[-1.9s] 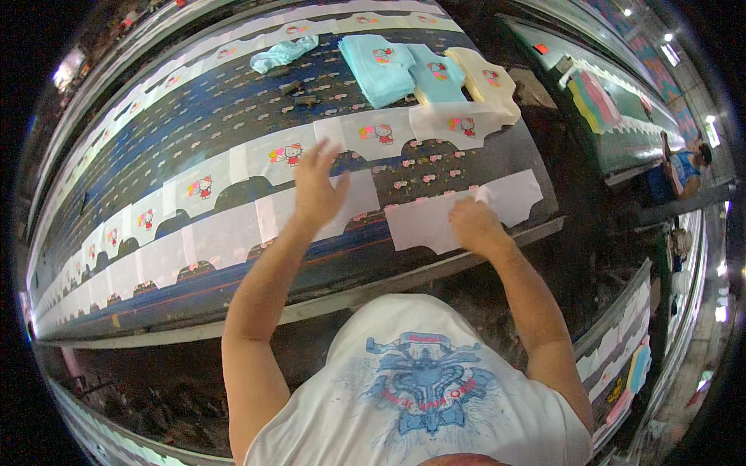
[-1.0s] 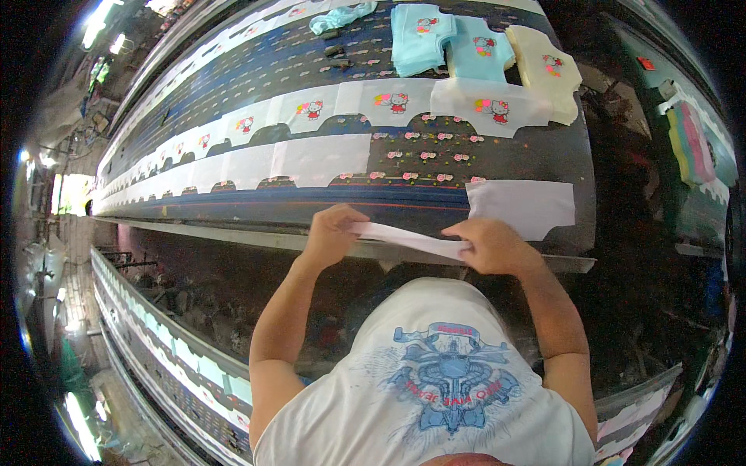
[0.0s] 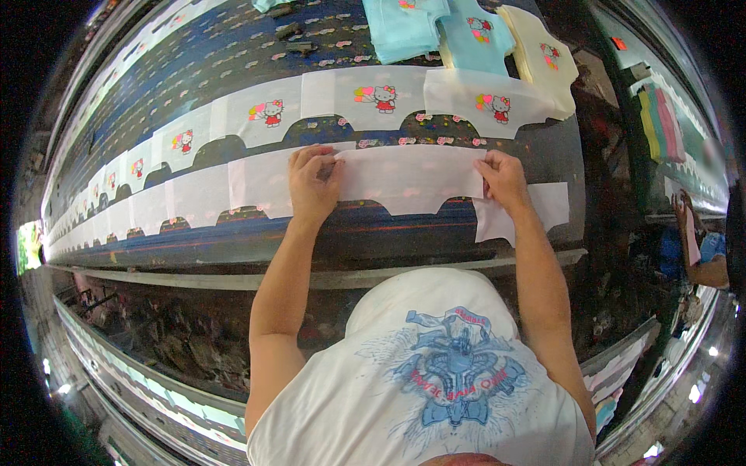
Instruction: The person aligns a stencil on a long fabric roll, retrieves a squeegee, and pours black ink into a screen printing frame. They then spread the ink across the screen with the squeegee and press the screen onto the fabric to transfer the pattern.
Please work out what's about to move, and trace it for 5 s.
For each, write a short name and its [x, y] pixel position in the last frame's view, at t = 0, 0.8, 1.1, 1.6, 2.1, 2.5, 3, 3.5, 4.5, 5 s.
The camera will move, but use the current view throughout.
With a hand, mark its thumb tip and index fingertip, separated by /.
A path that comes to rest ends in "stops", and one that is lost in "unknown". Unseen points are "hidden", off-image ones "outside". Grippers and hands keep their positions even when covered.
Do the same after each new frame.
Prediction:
pale pink fabric piece: [537, 206] [537, 206] [519, 212] [543, 238] [546, 227] [530, 182] [532, 177] stops
left hand: [341, 164]/[333, 159] [460, 212]/[458, 157] [476, 208]/[475, 158] [471, 209]/[487, 184] [457, 203]/[452, 195] [449, 156]/[443, 156] [458, 160]/[452, 158] [501, 190]/[492, 148] [555, 197]/[555, 164] [556, 202]/[554, 168]
right hand: [475, 162]/[479, 171] [517, 165]/[519, 158] [561, 190]/[567, 188] [552, 251]/[555, 245] [558, 206]/[558, 200] [550, 166]/[548, 168] [555, 168]/[555, 172] [550, 164]/[550, 167] [577, 265]/[576, 263] [563, 189]/[558, 183]

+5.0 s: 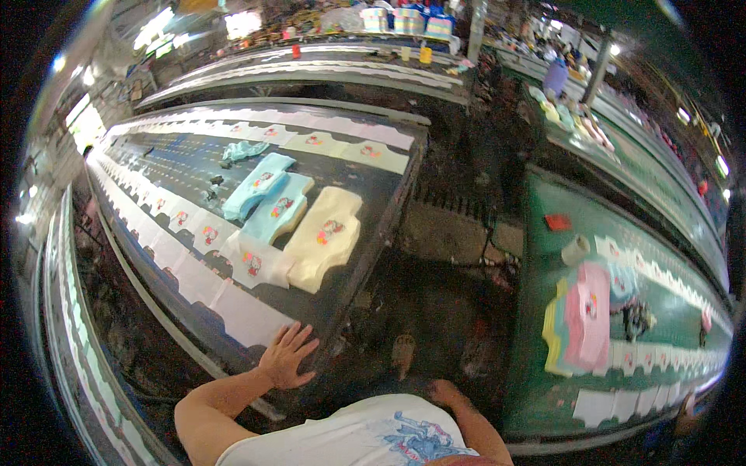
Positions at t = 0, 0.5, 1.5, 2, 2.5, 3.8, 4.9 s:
left hand: [312, 374]/[317, 341] [313, 393]/[317, 365] [423, 232]/[415, 232] [464, 135]/[466, 132] [482, 99]/[483, 96] [495, 76]/[496, 73] [482, 54]/[480, 52]
right hand: [424, 393]/[424, 387] [441, 333]/[443, 330] [473, 199]/[469, 199] [493, 149]/[490, 149] [500, 137]/[497, 138] [499, 78]/[496, 77] [492, 54]/[490, 53]

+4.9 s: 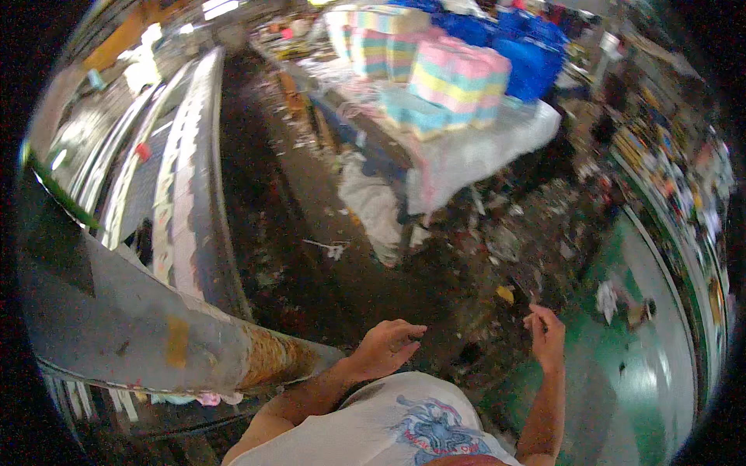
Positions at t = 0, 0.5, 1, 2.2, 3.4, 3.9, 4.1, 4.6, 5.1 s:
green-edged screen printing frame: [145, 241] [145, 241] [145, 241] [145, 241] [129, 221] [186, 154] [193, 146] [194, 134] [195, 131]
red-stained squeegee: hidden hidden [129, 252] [129, 252] [141, 213] [200, 149] [207, 142] [208, 130] [210, 132]
left hand: [414, 345]/[422, 328] [345, 286]/[337, 276] [292, 270]/[283, 269] [139, 281]/[137, 296] [135, 226]/[122, 229] [190, 161]/[178, 162] [196, 151]/[184, 153] [201, 140]/[191, 143] [204, 139]/[194, 143]
right hand: [530, 317]/[528, 306] [399, 218]/[391, 214] [298, 200]/[288, 202] [247, 170]/[239, 175] [246, 157]/[241, 161] [265, 123]/[260, 124] [260, 118]/[256, 120] [234, 104]/[229, 105] [224, 103]/[223, 101]

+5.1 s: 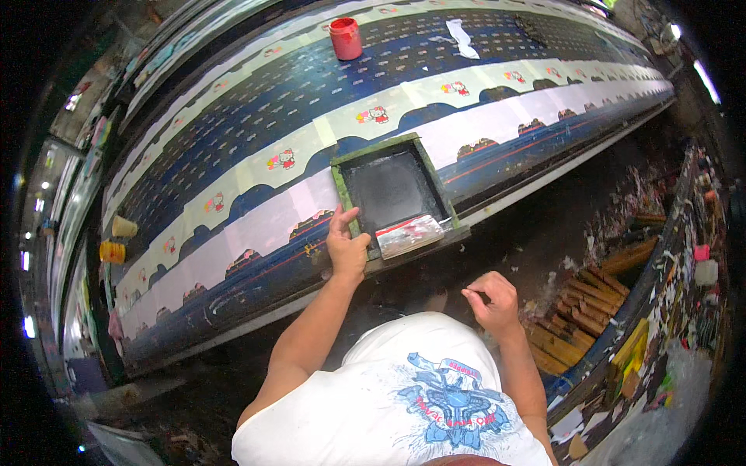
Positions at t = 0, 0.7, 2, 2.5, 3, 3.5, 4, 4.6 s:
red-stained squeegee: [409, 235] [406, 237] [410, 227] [453, 188] [448, 188] [441, 193] [402, 189] [348, 202]
left hand: [368, 237]/[358, 208] [303, 270]/[295, 260] [312, 264]/[310, 258] [310, 264]/[308, 259] [335, 265]/[334, 260] [432, 200]/[454, 190] [390, 197]/[399, 192] [332, 215]/[338, 212]
right hand: [465, 292]/[473, 289] [421, 256]/[408, 239] [428, 229]/[417, 214] [457, 183]/[462, 186] [471, 184]/[470, 177] [511, 228]/[507, 217] [484, 238]/[483, 231] [455, 213]/[456, 212]

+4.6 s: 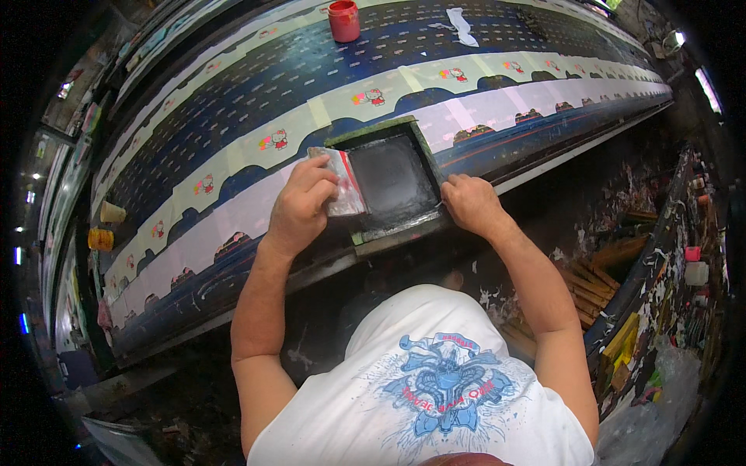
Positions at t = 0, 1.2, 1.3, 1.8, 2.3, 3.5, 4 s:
red-stained squeegee: [340, 183] [417, 149] [421, 148] hidden hidden hidden hidden
left hand: [324, 196]/[330, 193] [411, 162]/[428, 157] [415, 160]/[432, 152] [509, 111]/[518, 110] [626, 139]/[630, 139] [664, 141]/[664, 139] [670, 133]/[672, 133]
right hand: [449, 197]/[450, 196] [534, 272]/[535, 261] [540, 266]/[540, 255] [582, 218]/[582, 208] [610, 227]/[609, 222] [663, 156]/[662, 154] [669, 154]/[668, 153]

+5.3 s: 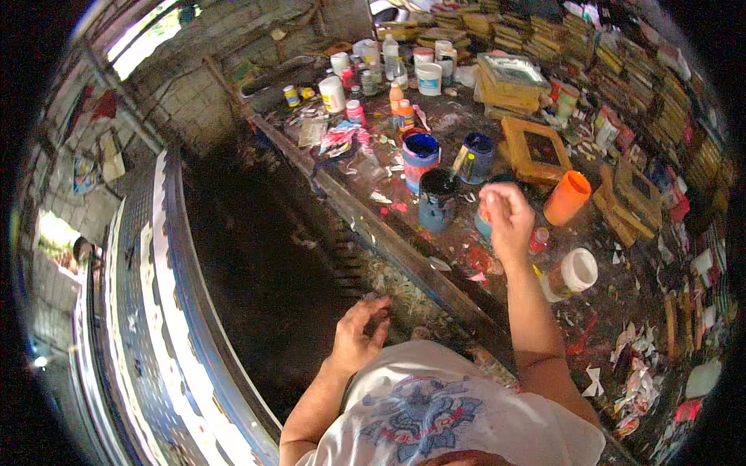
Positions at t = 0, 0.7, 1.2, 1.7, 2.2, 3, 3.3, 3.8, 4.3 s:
black ink jar: [437, 199] [439, 199] [439, 223] [431, 232] [429, 228] [431, 231] [431, 232] [458, 234] [452, 312]
ink stirring stick: hidden [449, 171] [437, 175] [419, 185] [422, 187] [424, 191] [426, 192] [441, 205] [429, 318]
left hand: [386, 324]/[387, 301] [433, 240]/[443, 198] [431, 259]/[458, 225] [417, 268]/[454, 234] [418, 264]/[453, 230] [419, 267]/[452, 233] [419, 265]/[451, 232] [456, 267]/[478, 225] [446, 327]/[485, 309]
right hand: [487, 197]/[486, 192] [454, 151]/[451, 148] [453, 161]/[447, 175] [449, 175]/[432, 186] [453, 168]/[434, 186] [447, 178]/[434, 193] [444, 185]/[433, 200] [457, 238]/[436, 232] [411, 385]/[416, 339]

